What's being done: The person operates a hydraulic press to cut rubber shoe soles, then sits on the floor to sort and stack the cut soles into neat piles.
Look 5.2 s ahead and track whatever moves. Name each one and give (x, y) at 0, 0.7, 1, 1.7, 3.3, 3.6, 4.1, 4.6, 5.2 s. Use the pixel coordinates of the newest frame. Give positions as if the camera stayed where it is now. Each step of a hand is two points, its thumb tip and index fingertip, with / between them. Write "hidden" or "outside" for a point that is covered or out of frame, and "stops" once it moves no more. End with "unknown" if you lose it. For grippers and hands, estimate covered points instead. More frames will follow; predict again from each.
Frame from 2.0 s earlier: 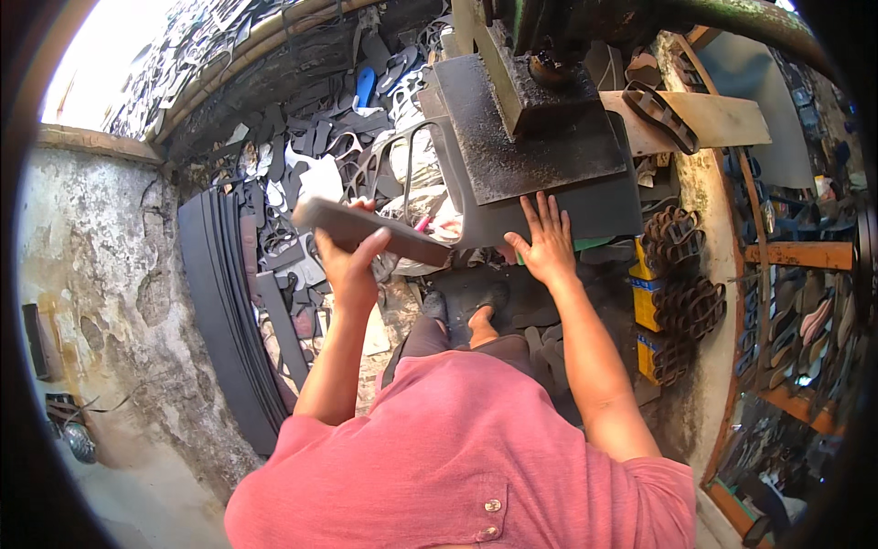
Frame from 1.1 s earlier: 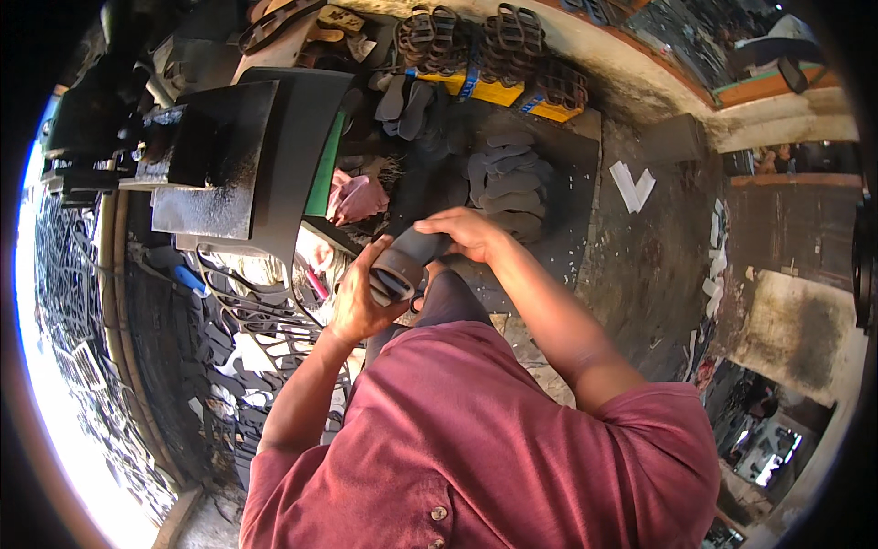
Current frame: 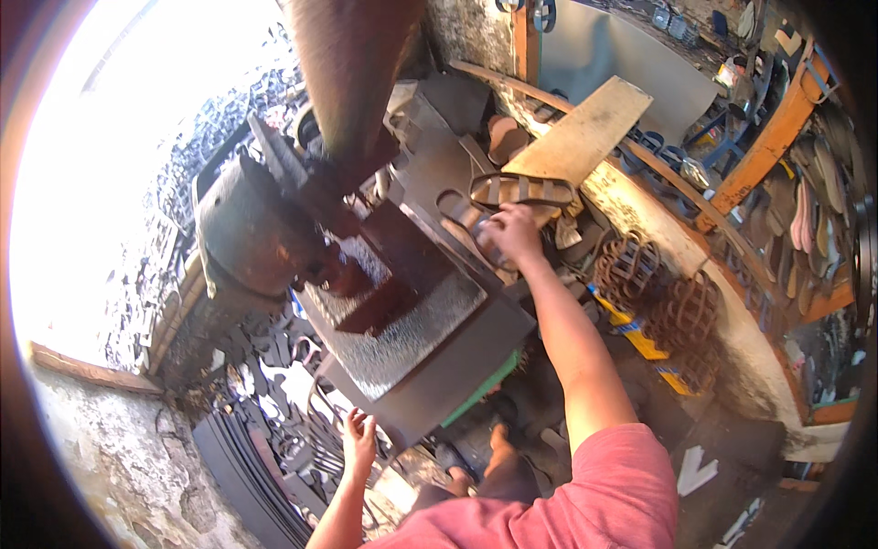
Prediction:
sole-shaped metal cutting die: (471, 228) (457, 249) stops
sole-shaped metal cutting die: (521, 191) (415, 362) (354, 403) (367, 406) hidden hidden hidden (360, 421) (505, 309)
dark rubber sheet: (446, 377) (411, 383) (448, 374) (456, 373) (432, 438) (432, 438) (461, 254) (444, 394) (431, 401)
long metal press lever: (350, 62) (350, 62) (350, 62) (350, 62) (560, 52) (498, 283) (492, 219) outside (359, 85)
left hand: (373, 418)/(355, 407) (349, 405)/(351, 394) (358, 400)/(361, 389) (360, 398)/(354, 383) unknown
right hand: (482, 232)/(495, 208) (447, 418)/(466, 395) (382, 432)/(389, 419) (428, 441)/(422, 411) (736, 167)/(768, 142) (533, 366)/(568, 347) unknown

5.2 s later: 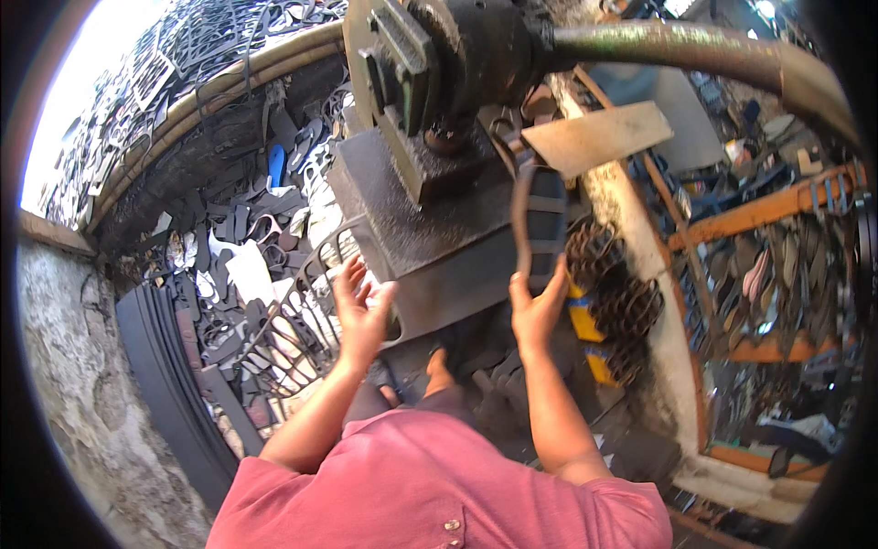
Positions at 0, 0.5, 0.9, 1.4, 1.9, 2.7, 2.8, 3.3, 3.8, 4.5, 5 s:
sole-shaped metal cutting die: (510, 143) (510, 143) (424, 267) (374, 286) (415, 286) (446, 268) (452, 263) hidden hidden hidden (373, 296)
sole-shaped metal cutting die: (539, 228) (554, 154) (562, 149) stops
dark rubber sheet: (453, 291) (456, 289) (400, 297) (435, 293) (461, 277) (490, 252) (494, 245) (543, 182) (562, 191) (524, 169) (447, 287)
long metal press lever: (727, 58) (727, 58) (727, 58) (727, 58) (727, 58) (727, 58) (727, 58) (727, 58) (670, 119) (686, 82) (700, 43)
left hand: (390, 294)/(355, 263) (381, 283)/(380, 279) (363, 304)/(365, 299) (369, 297)/(373, 292) (396, 259)/(382, 235) (344, 262)/(348, 260) (342, 257)/(347, 255) (420, 129)/(403, 99) (785, 237)/(778, 210) (396, 286)/(393, 270) (354, 297)/(328, 289)
right hand: (512, 271)/(558, 250) (519, 188)/(536, 177) (444, 336)/(461, 308) (380, 332)/(400, 313) (427, 325)/(459, 287) (461, 289)/(484, 256) (463, 284)/(486, 252) (501, 235)/(520, 218) (714, 246)/(737, 250) unknown

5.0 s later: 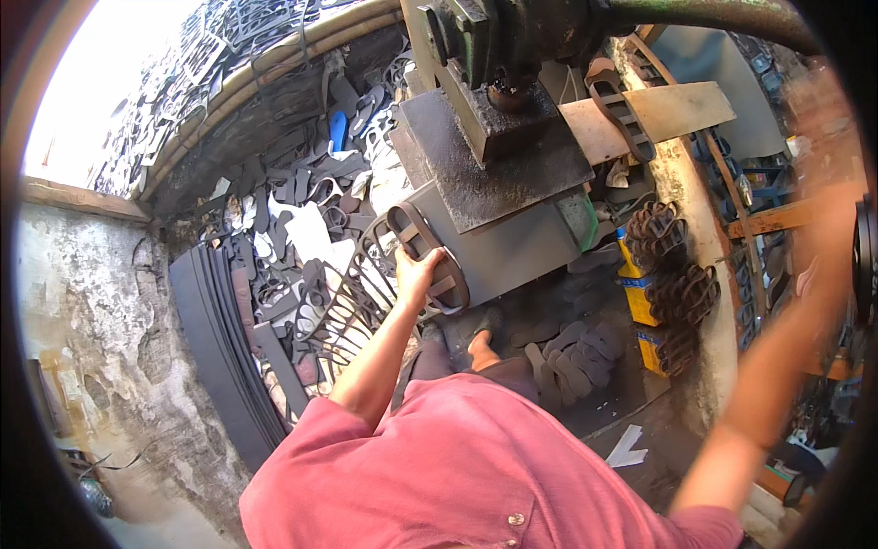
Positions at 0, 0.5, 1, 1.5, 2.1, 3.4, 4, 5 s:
sole-shaped metal cutting die: (427, 255) (322, 326) (601, 149) (588, 136) stops
sole-shaped metal cutting die: (621, 118) (621, 118) (621, 118) (625, 125) (426, 228) (459, 233) hidden hidden
dark rubber sheet: (501, 250) (487, 241) (491, 243) (500, 252) (420, 266) (475, 257) (449, 229) (437, 235)
long metal press lever: (741, 16) (717, 20) (717, 20) (717, 20) (717, 20) (717, 20) (717, 20) (638, 185)
left hand: (407, 256)/(380, 248) (380, 310)/(292, 258) (446, 272)/(431, 265) (437, 227)/(419, 220) (413, 242)/(415, 236) (439, 223)/(426, 205) (392, 178)/(392, 174) (674, 287)/(669, 273)
right hand: (562, 157)/(575, 85) (478, 273)/(500, 231) (579, 188)/(622, 165) (618, 145)/(627, 132) (436, 273)/(452, 260) (492, 281)/(509, 245) (522, 224)/(540, 199) (646, 283)/(665, 292)

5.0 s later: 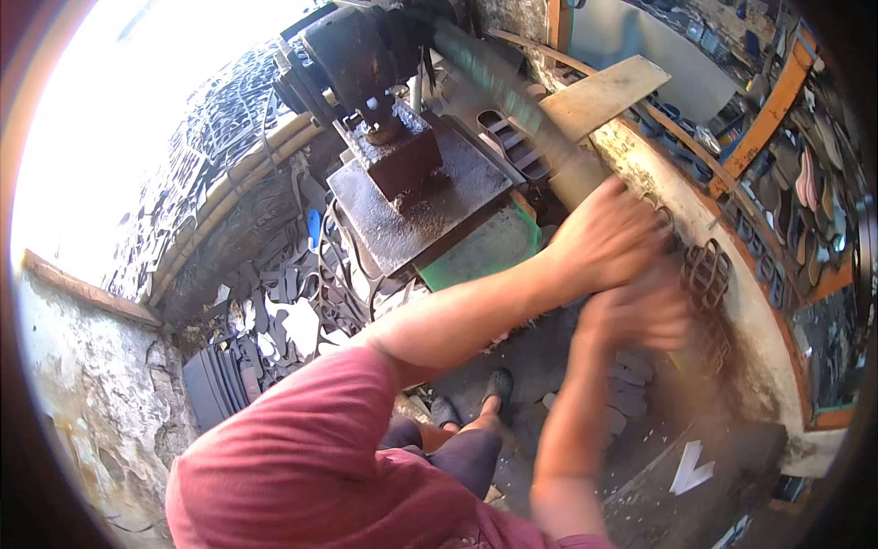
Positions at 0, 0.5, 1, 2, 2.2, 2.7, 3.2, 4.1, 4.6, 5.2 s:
sole-shaped metal cutting die: (510, 145) (510, 145) (510, 145) (510, 145) (510, 145) (510, 145) (513, 150) (397, 292) (426, 287) (440, 282)
sole-shaped metal cutting die: hidden hidden (400, 298) (455, 416) (402, 345) (482, 266) (548, 129) stops
dark rubber sheet: (350, 268) (348, 249) (436, 283) (391, 274) (391, 274) (391, 274) (434, 287) (355, 327) (371, 302) (389, 292)
long metal press lever: (562, 158) (544, 55) outside hidden hidden hidden outside stops
dark rubber sole: hidden hidden hidden (492, 404) (542, 348) hidden hidden hidden hidden hidden
left hand: (648, 249)/(636, 236) (450, 291)/(431, 277) (417, 289)/(392, 285) (456, 444)/(463, 381) (436, 374)/(390, 319) (463, 279)/(424, 260) (409, 296)/(396, 293) (400, 312)/(408, 310) (405, 272)/(393, 256) (374, 297)/(369, 295)

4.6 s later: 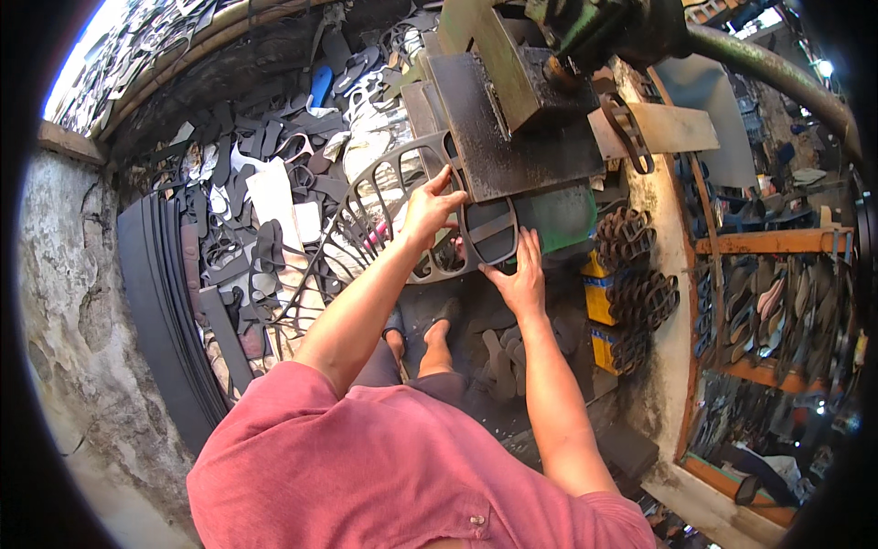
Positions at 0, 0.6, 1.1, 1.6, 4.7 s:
sole-shaped metal cutting die: (487, 220) (495, 218) hidden hidden (274, 180)
dark rubber sheet: (439, 220) (438, 206) (419, 180) (655, 283) outside
left hand: (463, 193)/(445, 166) (402, 198)/(390, 191) (398, 146)/(400, 134) (797, 84)/(788, 51) (230, 203)/(257, 176)
right hand: (483, 267)/(519, 230) (512, 248)/(531, 220) (524, 200)/(544, 183) (744, 168)/(769, 154) unknown

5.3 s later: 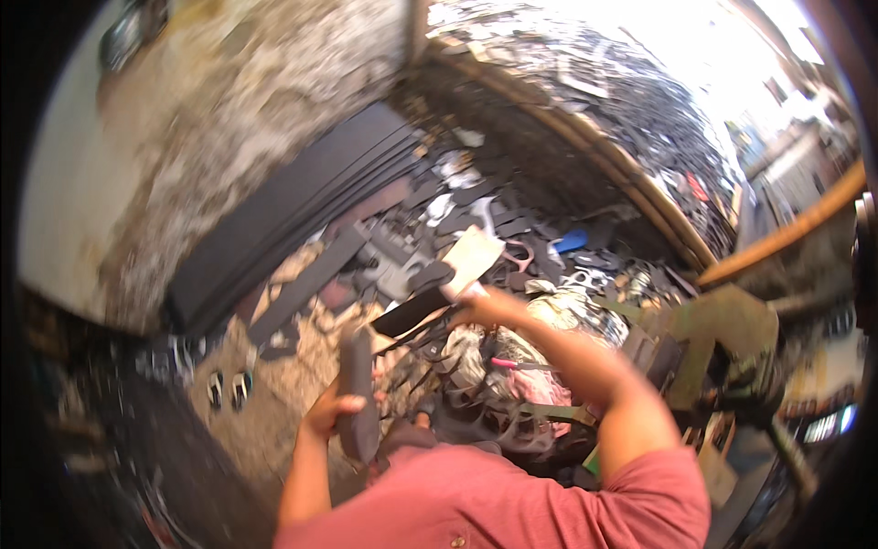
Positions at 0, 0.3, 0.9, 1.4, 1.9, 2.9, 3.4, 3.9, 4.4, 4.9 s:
sole-shaped metal cutting die: (358, 394) (335, 363) (571, 402) (560, 546) (673, 443) hidden hidden hidden hidden hidden
dark rubber sole: (362, 391) (342, 361) (582, 393) outside outside (371, 531) (375, 520) (383, 516) (385, 527) (396, 516)
dark rubber sole: hidden hidden hidden hidden hidden (419, 511) (404, 488) (385, 514) (387, 523) (397, 513)
left hand: (358, 405)/(370, 366) (302, 343)/(347, 350) (560, 429)/(590, 371) (536, 543)/(588, 542) (686, 440)/(707, 417) (429, 503)/(438, 515) (411, 477)/(410, 489) (432, 507)/(444, 519) (430, 507)/(447, 514) (409, 518)/(414, 513)

